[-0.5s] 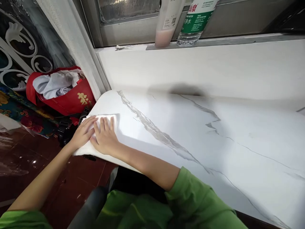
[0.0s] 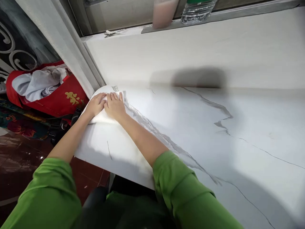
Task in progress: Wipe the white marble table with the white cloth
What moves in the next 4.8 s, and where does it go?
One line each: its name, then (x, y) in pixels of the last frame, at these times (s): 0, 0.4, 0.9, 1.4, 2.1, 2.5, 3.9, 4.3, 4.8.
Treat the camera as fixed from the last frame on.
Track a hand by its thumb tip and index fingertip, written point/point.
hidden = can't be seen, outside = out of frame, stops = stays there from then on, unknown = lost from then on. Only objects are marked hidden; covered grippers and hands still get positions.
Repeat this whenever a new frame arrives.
folded white cloth: (105, 107) (125, 96) (144, 128) (154, 155) (169, 117) (169, 109) (262, 129) (291, 120) outside
left hand: (105, 101)/(108, 95) (122, 89)/(126, 84) (142, 117)/(145, 108) (151, 147)/(155, 135) (170, 104)/(173, 99) (169, 102)/(172, 95) (279, 122)/(277, 108) outside outside
right hand: (107, 102)/(109, 93) (125, 91)/(127, 84) (144, 121)/(144, 110) (157, 153)/(154, 135) (174, 108)/(172, 98) (173, 101)/(171, 92) (284, 119)/(271, 107) outside/(302, 100) outside

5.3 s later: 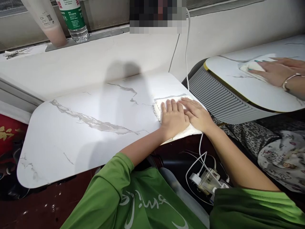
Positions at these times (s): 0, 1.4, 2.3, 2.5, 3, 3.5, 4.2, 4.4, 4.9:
folded white cloth: (178, 119) (154, 93) (148, 107) (145, 91) (141, 87) (137, 122) (125, 100) (122, 92) (121, 103)
left hand: (184, 113)/(178, 101) (156, 87)/(153, 81) (149, 100)/(150, 93) (144, 85)/(146, 80) (140, 80)/(141, 76) (138, 115)/(137, 106) (122, 92)/(125, 88) (118, 85)/(122, 82) (120, 96)/(120, 92)
right hand: (184, 109)/(177, 102) (157, 86)/(153, 81) (152, 100)/(150, 93) (148, 85)/(145, 80) (144, 80)/(140, 75) (140, 114)/(137, 105) (126, 93)/(124, 87) (123, 86)/(121, 81) (121, 98)/(121, 91)

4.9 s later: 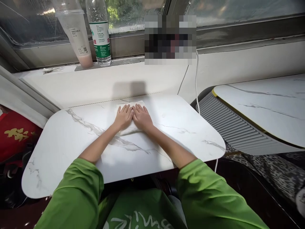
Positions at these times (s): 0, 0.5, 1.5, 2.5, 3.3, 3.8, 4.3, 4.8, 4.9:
folded white cloth: (132, 118) (129, 157) (111, 111) (88, 138) (83, 123) (51, 179) (68, 123) (75, 127) (79, 134)
left hand: (132, 112)/(132, 108) (128, 153)/(129, 140) (109, 106)/(113, 103) (85, 135)/(88, 127) (80, 120)/(83, 115) (49, 173)/(53, 159) (66, 120)/(69, 114) (72, 121)/(75, 116) (76, 128)/(77, 122)
right hand: (133, 114)/(133, 107) (131, 153)/(127, 139) (112, 106)/(111, 101) (88, 137)/(87, 126) (83, 121)/(84, 112) (48, 180)/(49, 161) (67, 122)/(67, 115) (74, 124)/(73, 117) (78, 132)/(76, 124)

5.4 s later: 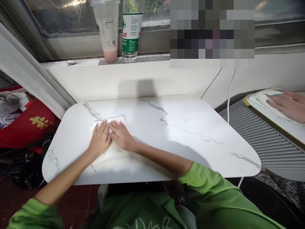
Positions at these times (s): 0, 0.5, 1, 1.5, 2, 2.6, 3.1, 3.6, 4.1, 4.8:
folded white cloth: (108, 137) (119, 109) (134, 149) (146, 134) (152, 108) (189, 152) (202, 119) (197, 105) (183, 132) (167, 113)
left hand: (109, 133)/(110, 124) (118, 104)/(117, 99) (135, 141)/(133, 129) (150, 129)/(148, 118) (153, 104)/(152, 99) (197, 148)/(189, 131) (208, 115)/(204, 107) (200, 101)/(200, 96) (191, 130)/(190, 120) (171, 111)/(171, 104)
right hand: (111, 133)/(107, 124) (122, 103)/(116, 99) (136, 144)/(130, 130) (152, 127)/(144, 117) (155, 103)/(148, 98) (196, 143)/(186, 128) (209, 113)/(197, 105) (201, 99)/(193, 94) (191, 126)/(184, 117) (171, 108)/(164, 104)

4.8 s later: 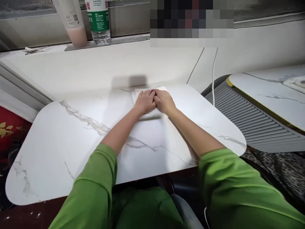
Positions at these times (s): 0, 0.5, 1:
folded white cloth: (152, 103) (146, 98) (145, 135)
left hand: (154, 100)/(155, 94) (148, 94)/(150, 89) (147, 135)/(149, 120)
right hand: (154, 98)/(148, 94) (149, 92)/(143, 89) (147, 130)/(142, 117)

